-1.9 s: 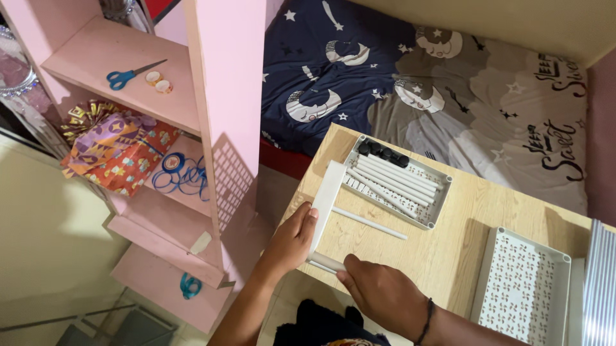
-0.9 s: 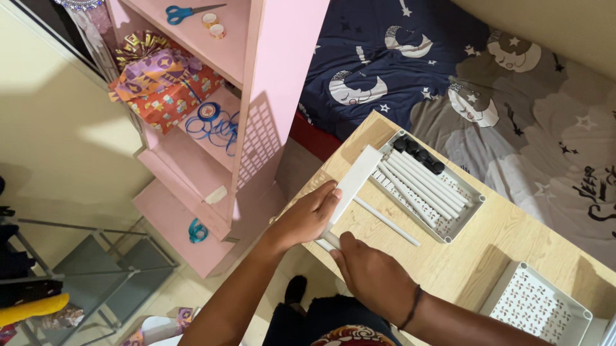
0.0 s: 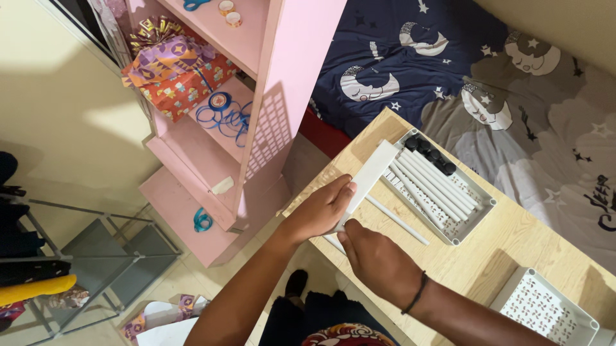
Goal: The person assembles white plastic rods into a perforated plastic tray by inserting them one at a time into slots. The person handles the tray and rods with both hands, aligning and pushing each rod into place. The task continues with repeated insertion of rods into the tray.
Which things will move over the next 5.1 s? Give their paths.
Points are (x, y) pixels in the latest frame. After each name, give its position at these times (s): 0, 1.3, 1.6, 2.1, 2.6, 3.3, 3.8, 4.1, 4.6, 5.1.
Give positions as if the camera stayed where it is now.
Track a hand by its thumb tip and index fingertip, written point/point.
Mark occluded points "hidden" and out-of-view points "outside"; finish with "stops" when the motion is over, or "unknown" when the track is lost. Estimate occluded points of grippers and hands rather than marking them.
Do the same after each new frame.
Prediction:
white perforated plastic tray: (366, 181) (364, 182) (361, 180) (358, 174) (343, 164) (342, 167) (343, 166) (357, 170) (361, 168) (360, 174)
white plastic rod: (387, 277) (399, 282) (390, 276) (381, 268) (374, 257) (359, 255) (371, 252) (384, 261) stops
white plastic rod: (416, 196) (416, 196) (416, 196) (416, 196) (416, 196) (416, 196) (416, 196) (416, 196) (416, 183) (418, 181)
left hand: (353, 185)/(349, 198) (349, 186)/(349, 193) (350, 183)/(350, 179) (345, 176)/(343, 180) (331, 170)/(327, 179) (329, 169)/(329, 172) (337, 168)/(330, 163) (350, 175)/(333, 163) (354, 174)/(336, 171) (384, 127)/(364, 126)
right hand: (342, 237)/(351, 240) (347, 233)/(360, 258) (359, 256)/(366, 247) (356, 253)/(366, 257) (349, 242)/(358, 233) (342, 230)/(343, 249) (431, 217)/(430, 215) (446, 207)/(447, 202) (432, 197)/(432, 193) (427, 198)/(431, 197)

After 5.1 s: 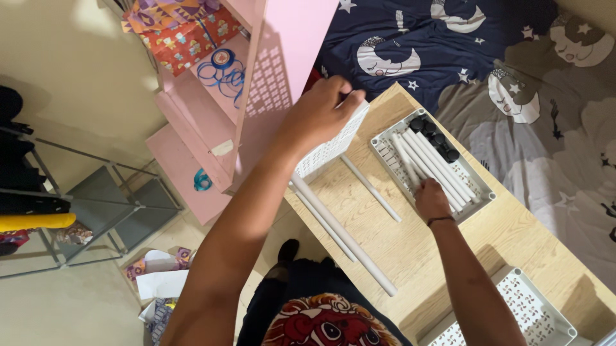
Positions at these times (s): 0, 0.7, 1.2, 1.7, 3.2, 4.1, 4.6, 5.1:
white plastic rod: (343, 235) (340, 231) (339, 233) (345, 233) (350, 234) (338, 215) (331, 208) (315, 194)
white plastic rod: (409, 165) (391, 157) (399, 152) (406, 156) (406, 159) (412, 165) (411, 164) (410, 169)
left hand: (360, 94)/(344, 93) (360, 85)/(355, 95) (359, 90)/(353, 101) stops
right hand: (418, 184)/(423, 184) (406, 176)/(407, 159) (418, 172)/(419, 157) (419, 161)/(409, 171) (358, 116)/(370, 122) (361, 121)/(367, 117) (366, 109)/(365, 121) (370, 129)/(381, 134)

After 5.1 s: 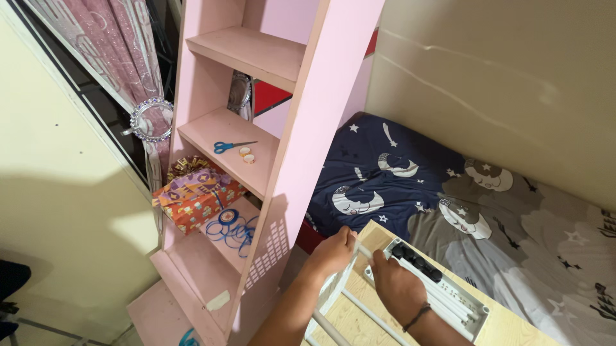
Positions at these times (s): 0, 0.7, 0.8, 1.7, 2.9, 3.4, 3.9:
white plastic rod: (335, 334) (333, 333) (334, 333) (340, 336) outside outside outside
right hand: (371, 263)/(380, 265) (374, 272)/(379, 255) (379, 277)/(379, 250) (376, 266)/(375, 250) (374, 272)/(380, 256) (370, 257)/(380, 264) (369, 256)/(379, 262)

